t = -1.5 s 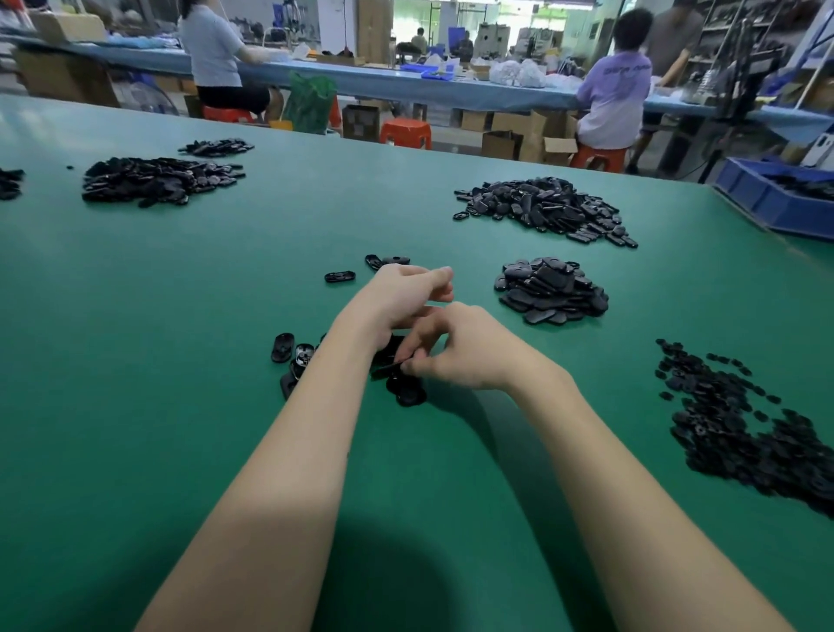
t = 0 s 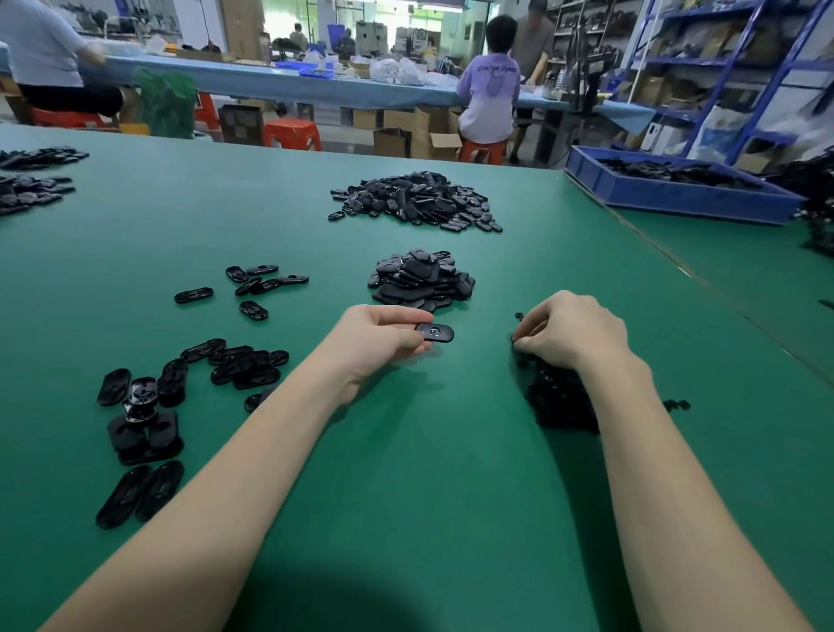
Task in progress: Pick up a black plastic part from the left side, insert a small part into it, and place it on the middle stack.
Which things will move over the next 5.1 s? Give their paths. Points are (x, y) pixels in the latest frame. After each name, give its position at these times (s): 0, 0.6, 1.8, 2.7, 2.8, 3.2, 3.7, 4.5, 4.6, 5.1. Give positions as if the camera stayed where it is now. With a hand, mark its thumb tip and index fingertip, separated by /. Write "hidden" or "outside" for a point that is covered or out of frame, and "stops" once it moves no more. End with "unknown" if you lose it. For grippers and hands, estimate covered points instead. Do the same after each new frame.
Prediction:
black oval plastic part: (434, 332) (429, 323) (426, 320) (419, 312) (419, 312) (434, 256) hidden hidden hidden hidden
black oval plastic part: hidden hidden hidden hidden hidden hidden hidden (320, 378) (358, 353) (438, 330)
small black plastic insert: (513, 340) (441, 320) hidden hidden hidden hidden hidden hidden hidden hidden
left hand: (417, 346)/(430, 325) (418, 339)/(428, 315) (422, 333)/(423, 318) (408, 317)/(408, 306) (406, 312)/(404, 302) (411, 313)/(405, 312) (339, 265)/(352, 303) (305, 254)/(324, 291) (324, 259)/(338, 294) (422, 333)/(430, 323)
right hand: (522, 342)/(518, 341) (448, 320)/(448, 320) (431, 327)/(436, 327) (419, 318)/(420, 308) (417, 318)/(419, 308) (439, 255)/(441, 251) (397, 288)/(395, 293) (336, 363)/(321, 362) (371, 344)/(361, 341) (523, 319)/(519, 326)

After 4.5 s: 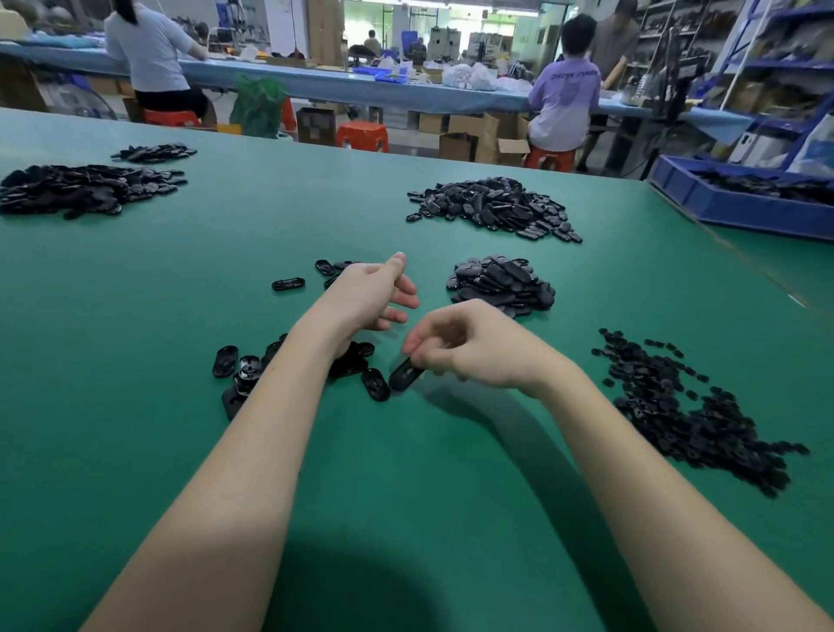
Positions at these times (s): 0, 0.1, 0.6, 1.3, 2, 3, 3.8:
black oval plastic part: (407, 374) (443, 353) (523, 339) (522, 341) (524, 332) (512, 326) (509, 323)
small black plastic insert: hidden hidden hidden (593, 355) (532, 333) hidden hidden
left hand: (399, 252)/(412, 290) (417, 259)/(426, 294) (507, 339)/(515, 330) (506, 352)/(518, 334) (525, 348)/(531, 322) (516, 342)/(518, 324) (503, 335)/(507, 318)
right hand: (423, 361)/(409, 358) (457, 345)/(448, 342) (614, 336)/(608, 343) (596, 349)/(591, 358) (536, 331)/(537, 336) (519, 324)/(530, 333) (525, 320)/(529, 321)

